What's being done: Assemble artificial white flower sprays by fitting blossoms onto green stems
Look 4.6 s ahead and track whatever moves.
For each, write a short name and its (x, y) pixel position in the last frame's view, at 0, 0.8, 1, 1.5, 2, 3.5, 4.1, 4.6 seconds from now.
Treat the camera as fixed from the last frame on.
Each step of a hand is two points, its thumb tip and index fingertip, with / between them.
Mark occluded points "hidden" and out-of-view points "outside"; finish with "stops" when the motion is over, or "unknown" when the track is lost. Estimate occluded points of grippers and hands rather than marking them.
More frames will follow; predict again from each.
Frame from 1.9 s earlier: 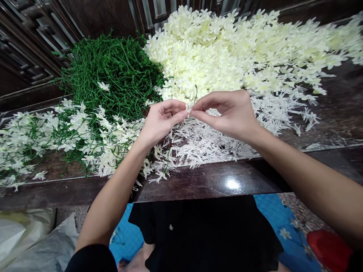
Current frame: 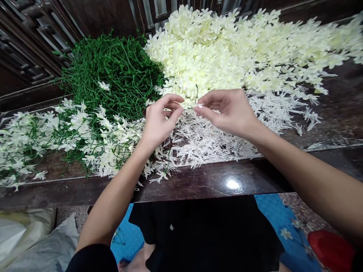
thin green branched stem: (196, 97) (191, 105) (186, 106) (197, 116) (189, 113) (187, 115) stops
white artificial blossom: (199, 107) (204, 98) (210, 90) (201, 97) (198, 102) (193, 110) stops
left hand: (181, 111)/(185, 104) (170, 108)/(181, 105) (170, 100)/(178, 98) (184, 108)/(177, 106) (193, 108)/(187, 105) (186, 113)/(189, 121) (188, 114)/(191, 121) (189, 114)/(190, 124)
right hand: (188, 113)/(194, 112) (194, 103)/(199, 103) (196, 95)/(205, 97) (190, 106)/(199, 105) (193, 110)/(196, 109) (191, 115)/(192, 120) (192, 115)/(192, 124) (192, 116)/(192, 125)

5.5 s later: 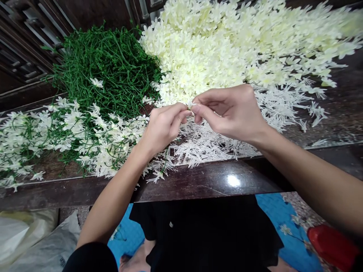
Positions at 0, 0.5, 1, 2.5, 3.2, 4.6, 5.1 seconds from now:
thin green branched stem: (185, 112) (185, 107) (185, 112) (156, 103) (166, 110) (168, 113) (168, 113)
left hand: (188, 112)/(187, 123) (184, 107)/(186, 114) (182, 111)/(188, 117) (160, 90)/(160, 76) (176, 105)/(182, 100) (184, 111)/(189, 105) (193, 109)/(188, 109)
right hand: (189, 111)/(191, 121) (189, 114)/(188, 110) (194, 114)/(193, 120) (189, 114)/(185, 114) (189, 115)/(186, 116) (190, 112)/(186, 111) (188, 117)/(183, 118)

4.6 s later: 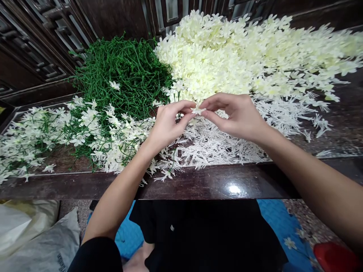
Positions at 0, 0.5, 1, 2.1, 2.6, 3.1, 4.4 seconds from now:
left hand: (194, 115)/(199, 109) (204, 113)/(198, 113) (204, 117)/(201, 114) (197, 113)/(194, 114) (196, 112)/(194, 113) (201, 113)/(203, 114) (199, 114)/(199, 116)
right hand: (200, 115)/(197, 114) (199, 120)/(194, 121) (197, 119)/(197, 122) (203, 117)/(204, 120) (200, 120)/(204, 125) (200, 121)/(207, 125) (200, 119)/(200, 126)

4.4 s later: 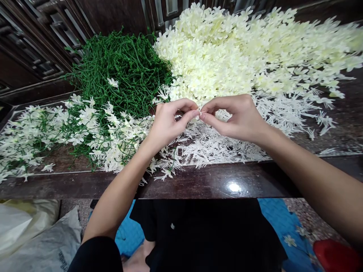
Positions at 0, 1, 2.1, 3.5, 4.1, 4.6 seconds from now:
thin green branched stem: (177, 114) (175, 113) (176, 113) (183, 109) (177, 112) (181, 109)
white artificial blossom: (163, 94) (159, 94) (161, 95) (153, 80) (165, 87) (168, 89)
white artificial blossom: (200, 113) (201, 111) (201, 113) (205, 108) (210, 104) (211, 103)
left hand: (200, 111)/(199, 114) (201, 111)/(201, 111) (200, 113)/(203, 113) (187, 85)/(180, 95) (201, 118)/(195, 112) (193, 109)/(196, 111)
right hand: (200, 116)/(200, 124) (200, 115)/(200, 120) (199, 117)/(200, 123) (197, 116)/(200, 116) (204, 114)/(206, 114) (202, 111)/(209, 113)

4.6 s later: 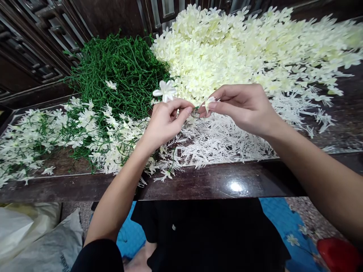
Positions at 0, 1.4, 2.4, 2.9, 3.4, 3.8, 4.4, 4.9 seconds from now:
thin green branched stem: (179, 110) (183, 113) (183, 114) (184, 115) (183, 113) (182, 113) (182, 114) (192, 115)
white artificial blossom: (166, 91) (172, 91) (177, 93) (184, 98) (179, 94) (180, 93) (177, 98) (184, 113)
white artificial blossom: (209, 104) hidden (203, 112) (202, 113) (202, 111) (203, 108) (203, 111) (205, 114)
left hand: (191, 110)/(195, 112) (197, 111)/(198, 115) (196, 114)/(199, 117) (192, 116)/(197, 118) (193, 112)/(198, 114) (192, 111)/(197, 113) (192, 113)/(197, 115) (192, 117)/(197, 121)

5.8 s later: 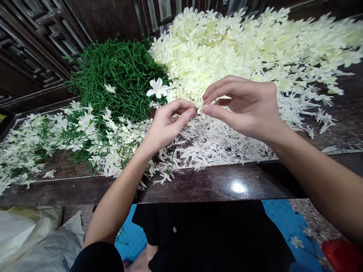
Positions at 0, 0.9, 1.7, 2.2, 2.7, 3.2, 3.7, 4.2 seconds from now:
thin green branched stem: (177, 112) (160, 89) hidden hidden hidden hidden hidden hidden
white artificial blossom: (200, 107) (169, 87) hidden hidden hidden hidden hidden hidden
thin green stem: hidden hidden hidden hidden hidden (156, 111) (157, 95) (163, 97)
left hand: (194, 112)/(196, 114) (162, 78)/(156, 77) (119, 78)/(114, 63) (156, 110)/(164, 98) (149, 120)/(152, 109) (149, 126)/(155, 113) (156, 96)/(164, 92) (168, 93)/(170, 103)
right hand: (198, 116)/(207, 109) (195, 112)/(199, 113) (206, 94)/(207, 97) (204, 97)/(205, 104) (203, 99)/(205, 106) (199, 103)/(201, 110) (198, 105)/(198, 108) (192, 126)/(187, 128)

